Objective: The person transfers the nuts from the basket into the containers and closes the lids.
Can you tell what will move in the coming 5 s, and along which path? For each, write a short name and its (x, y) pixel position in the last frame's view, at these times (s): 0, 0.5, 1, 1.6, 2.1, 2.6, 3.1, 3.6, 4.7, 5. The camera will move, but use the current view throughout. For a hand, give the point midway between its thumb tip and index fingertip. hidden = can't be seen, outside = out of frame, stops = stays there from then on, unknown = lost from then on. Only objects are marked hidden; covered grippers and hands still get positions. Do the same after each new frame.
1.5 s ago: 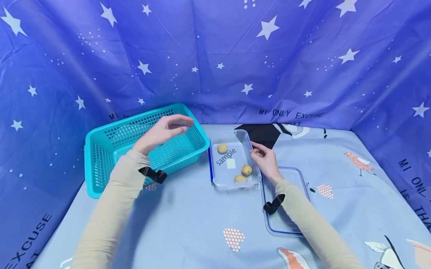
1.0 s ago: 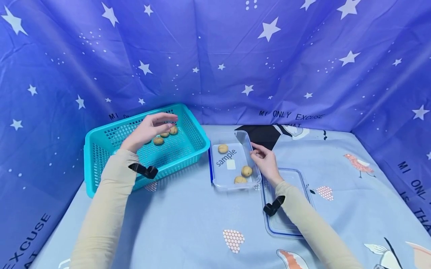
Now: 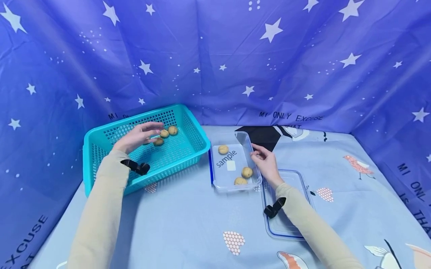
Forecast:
light brown walnut: (158, 142) (158, 142) (155, 142) (158, 134) (161, 128) (175, 124) (194, 127) (208, 131) (227, 156) (233, 167)
left hand: (164, 129) (162, 134) (162, 139) (162, 133) (166, 126) (179, 123) (199, 126) (214, 131) (234, 156) (240, 164)

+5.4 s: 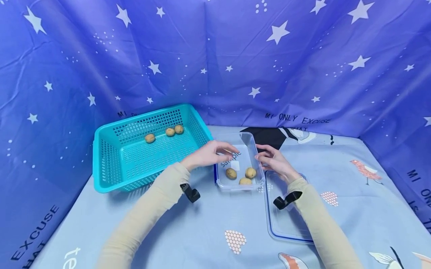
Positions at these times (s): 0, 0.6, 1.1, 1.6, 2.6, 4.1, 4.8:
light brown walnut: (150, 138) (150, 138) (150, 138) (150, 138) (150, 138) (153, 133) (161, 120)
left hand: (238, 155) (220, 137) (200, 122) (183, 116) (156, 124) (159, 132) (165, 118)

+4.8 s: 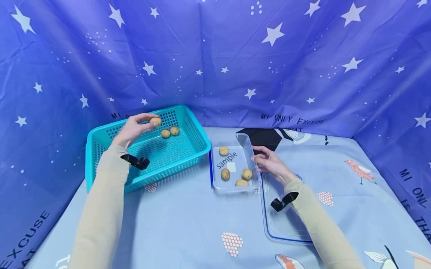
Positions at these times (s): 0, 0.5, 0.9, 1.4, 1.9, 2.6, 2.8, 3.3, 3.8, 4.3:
light brown walnut: (156, 122) (166, 115) (180, 118) (199, 130) (217, 139) (236, 162) (234, 175) stops
left hand: (160, 120) (171, 115) (185, 117) (204, 130) (223, 139) (241, 161) (241, 159) (235, 149) (219, 133) (198, 115)

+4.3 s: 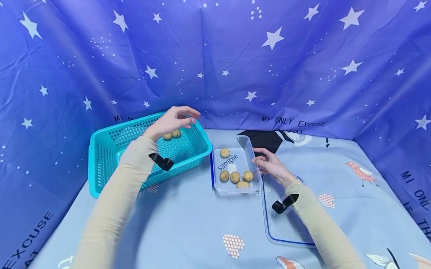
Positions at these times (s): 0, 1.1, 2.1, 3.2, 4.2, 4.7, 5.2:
light brown walnut: (168, 136) (168, 136) (167, 136) (173, 141) (179, 130) (187, 129) (202, 130)
left hand: (199, 117) (180, 120) (168, 135) (175, 141) (182, 129) (191, 128) (206, 129)

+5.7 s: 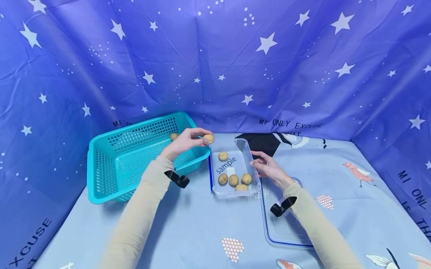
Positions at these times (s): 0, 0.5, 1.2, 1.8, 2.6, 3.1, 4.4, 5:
light brown walnut: (209, 138) (226, 145) (239, 161) (242, 164) (236, 152) stops
left hand: (213, 137) (230, 144) (244, 161) (243, 160) (220, 140) (206, 128) (178, 125) (180, 134)

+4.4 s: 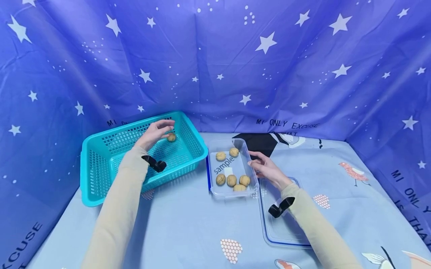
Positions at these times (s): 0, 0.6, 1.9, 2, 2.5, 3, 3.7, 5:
light brown walnut: (172, 137) (172, 137) (179, 137) (179, 135) (181, 130) (187, 130) (204, 131) (228, 151)
left hand: (175, 125) (177, 133) (181, 136) (181, 134) (184, 128) (191, 128) (208, 130) (233, 151)

